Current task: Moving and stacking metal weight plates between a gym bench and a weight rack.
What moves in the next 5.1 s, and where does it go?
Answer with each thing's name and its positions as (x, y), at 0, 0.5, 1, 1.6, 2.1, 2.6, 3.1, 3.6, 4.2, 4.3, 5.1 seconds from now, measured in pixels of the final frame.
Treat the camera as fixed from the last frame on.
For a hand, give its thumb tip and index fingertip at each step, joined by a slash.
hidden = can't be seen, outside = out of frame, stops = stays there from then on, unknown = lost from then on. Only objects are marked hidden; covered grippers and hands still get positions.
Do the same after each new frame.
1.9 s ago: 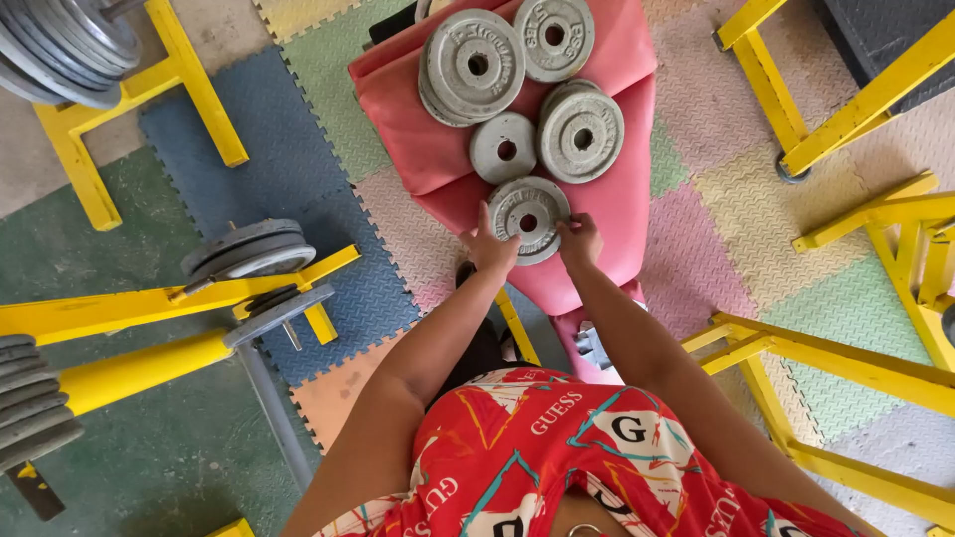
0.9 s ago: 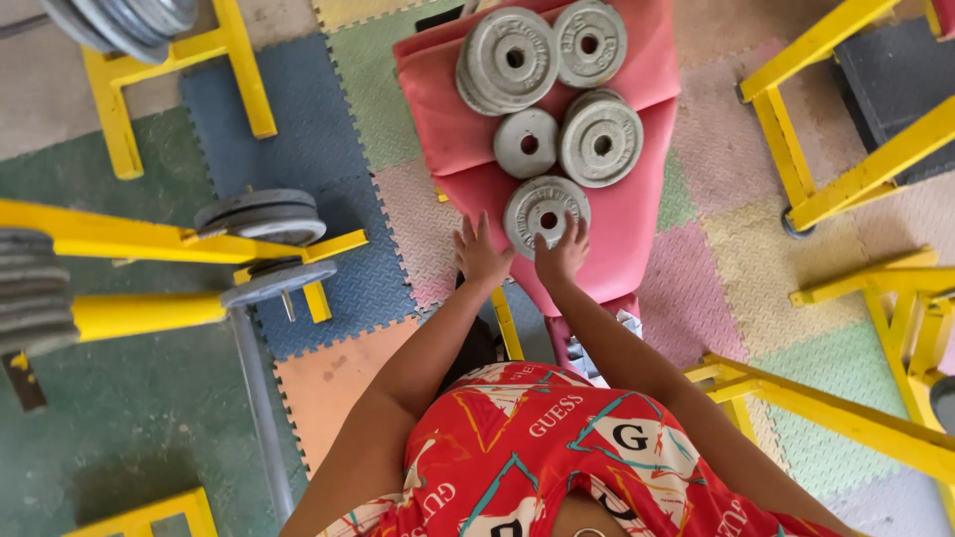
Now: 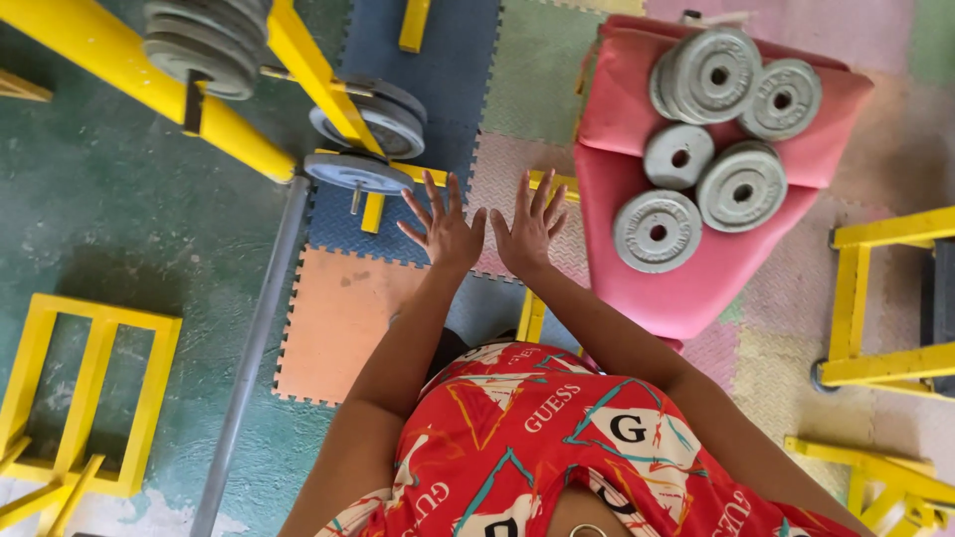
small gray weight plate: (198, 67) (198, 67) (198, 67) (198, 67) (198, 67) (198, 67) (220, 184) (204, 260) (239, 270) (258, 269) (478, 230)
left hand: (484, 212)/(451, 176) (401, 224)/(362, 184) (327, 219)/(283, 183) (303, 200)/(253, 157) (283, 189)/(234, 150) (293, 196)/(227, 151) (285, 238)/(218, 163) (216, 251)/(229, 233) (263, 269)/(264, 248) (287, 269)/(290, 247) (469, 217)/(470, 205)
right hand: (492, 214)/(527, 172) (402, 223)/(424, 176) (335, 219)/(339, 171) (311, 197)/(327, 143) (305, 202)/(320, 144) (308, 214)/(323, 146) (272, 237)/(311, 175) (276, 274)/(293, 245) (300, 287)/(314, 267) (316, 287)/(332, 269) (497, 258)/(515, 248)

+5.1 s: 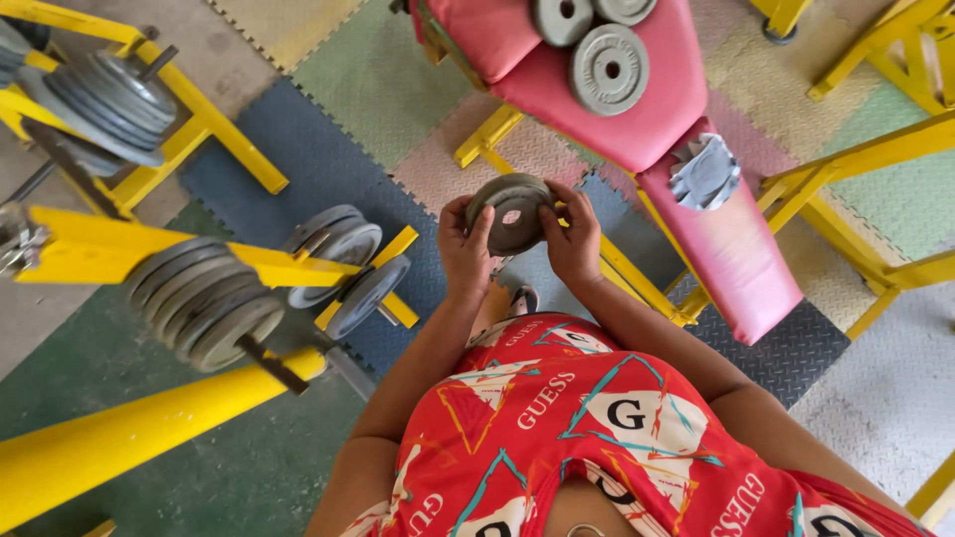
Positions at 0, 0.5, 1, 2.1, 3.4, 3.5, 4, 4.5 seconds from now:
small gray weight plate: (510, 215) outside outside outside outside stops
left hand: (485, 210)/(474, 200) (505, 68)/(496, 60) outside (512, 16)/outside (501, 89)/(484, 39) (503, 108)/(469, 50) (495, 125)/(467, 84) (494, 64)/(475, 8)
right hand: (541, 210)/(546, 185) (570, 67)/(574, 46) outside (563, 14)/(567, 10) (510, 94)/(509, 43) (509, 105)/(510, 47) (499, 69)/outside (502, 57)/outside

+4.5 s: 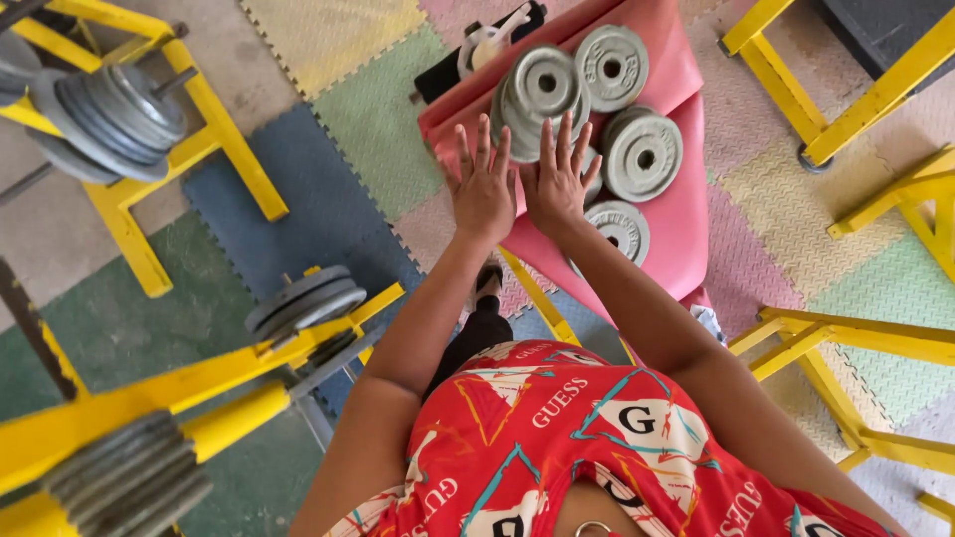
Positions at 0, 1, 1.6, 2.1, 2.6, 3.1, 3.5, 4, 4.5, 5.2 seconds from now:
small beige-gray weight plate: (164, 506) (164, 506) (164, 506) (164, 506) (164, 506) (164, 506) (164, 506) (164, 506) (164, 506) outside
left hand: (513, 174)/(504, 126) (510, 187)/(497, 145) (518, 185)/(512, 139) (534, 196)/(524, 155) (539, 266)/(514, 231) (511, 363)/(481, 340) (469, 423)/(437, 402) (403, 442)/(368, 419) (339, 407)/(291, 388) (341, 411)/(293, 405)
right hand: (522, 168)/(550, 119) (513, 190)/(533, 148) (529, 187)/(549, 145) (541, 228)/(569, 174) (542, 270)/(560, 217) (523, 368)/(516, 316) (478, 427)/(464, 385) (414, 443)/(416, 389) (379, 379)/(387, 332) (391, 377)/(386, 342)

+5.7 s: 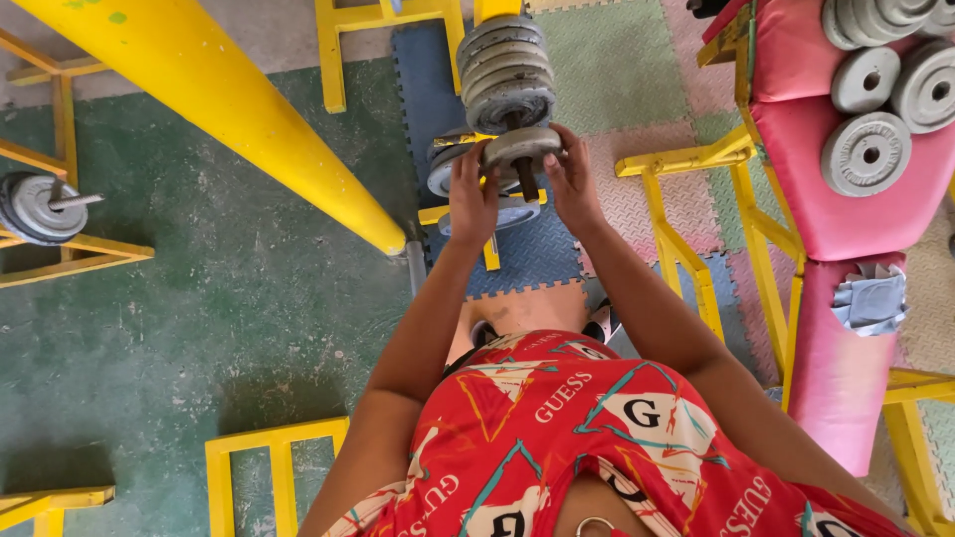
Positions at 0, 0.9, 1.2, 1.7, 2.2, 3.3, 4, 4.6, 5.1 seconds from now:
small beige-gray weight plate: (522, 151) (602, 290) (701, 273) (867, 223) outside (863, 220) outside outside (948, 156)
left hand: (494, 168)/(486, 139) (541, 286)/(534, 268) (603, 265)/(601, 247) (693, 241)/(697, 222) (748, 232)/(753, 212) (709, 228)/(702, 214) (764, 186)/(755, 165) (759, 175)/(746, 158) (766, 196)/(773, 138)
right hand: (548, 156)/(553, 126) (597, 261)/(599, 240) (662, 262)/(671, 244) (751, 254)/(769, 241) (807, 250)/(827, 233) (776, 234)/(786, 226) (820, 194)/(825, 188) (802, 191)/(808, 189) (798, 196)/(805, 187)

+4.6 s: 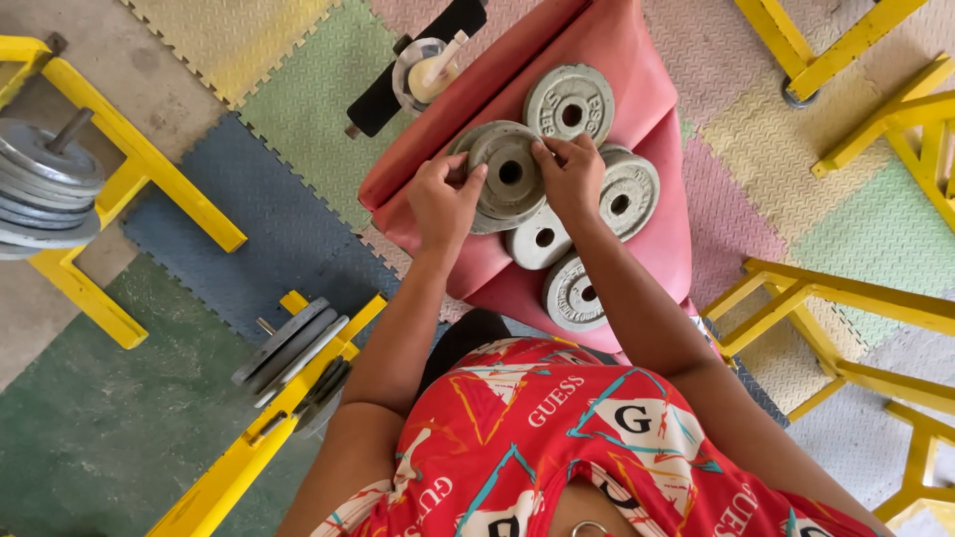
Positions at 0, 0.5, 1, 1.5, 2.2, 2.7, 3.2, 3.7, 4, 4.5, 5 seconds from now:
small beige-gray weight plate: (509, 170) (503, 177) (496, 146) stops
dark gray weight plate: (142, 437) (142, 437) (142, 437) (142, 437) (142, 437) (142, 437) (142, 437) (142, 437) (34, 507) (118, 518) outside
left hand: (482, 167)/(463, 157) (503, 178)/(464, 133) (489, 187)/(457, 140) (477, 218)/(438, 182) (443, 316)/(398, 297) (373, 392)/(330, 378) (267, 421)/(218, 408) (209, 406)/(137, 402) (195, 410)/(127, 410) (211, 440)/(193, 435) (246, 489)/(225, 485)
right hand: (536, 145)/(544, 135) (541, 146)/(546, 129) (504, 185)/(509, 135) (492, 215)/(491, 162) (461, 312)/(440, 264) (390, 378)/(347, 352) (304, 394)/(264, 355) (227, 385)/(197, 337) (220, 388)/(189, 349) (263, 389)/(262, 375) (310, 417)/(306, 405)

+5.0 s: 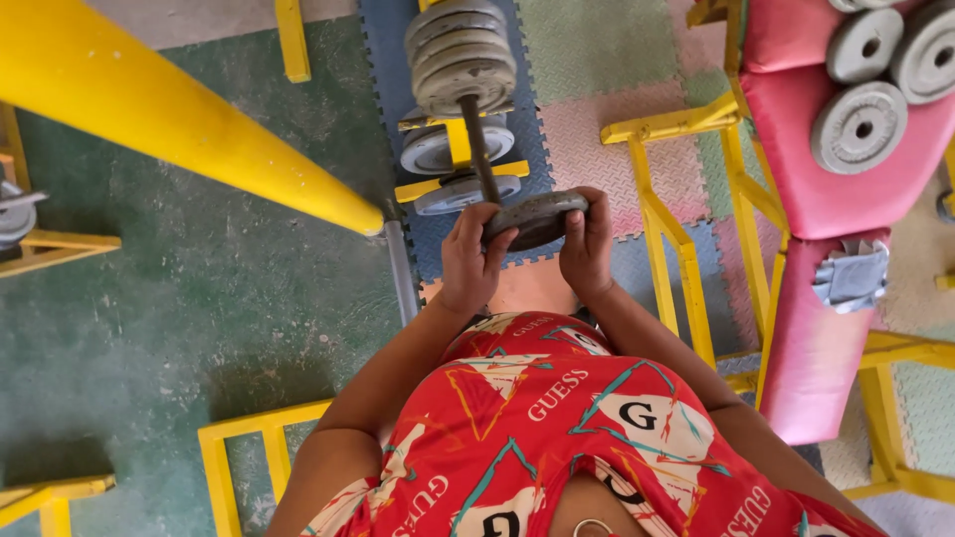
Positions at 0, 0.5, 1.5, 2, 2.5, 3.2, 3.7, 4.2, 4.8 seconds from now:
dark gray weight plate: (534, 219) (667, 212) (946, 76) outside outside outside outside outside outside
left hand: (512, 228)/(497, 212) (593, 218)/(585, 200) (788, 112)/(774, 105) (889, 36)/(863, 34) (936, 9)/outside (894, 30)/(871, 27) (863, 59)/(859, 24) (842, 112)/(885, 60) (830, 166)/(856, 102)
right hand: (573, 209)/(569, 198) (667, 227)/(673, 203) (860, 134)/(872, 118) (927, 86)/(939, 76) outside (892, 89)/(895, 95) (870, 104)/(887, 99) (828, 131)/(915, 90) (822, 185)/(899, 131)

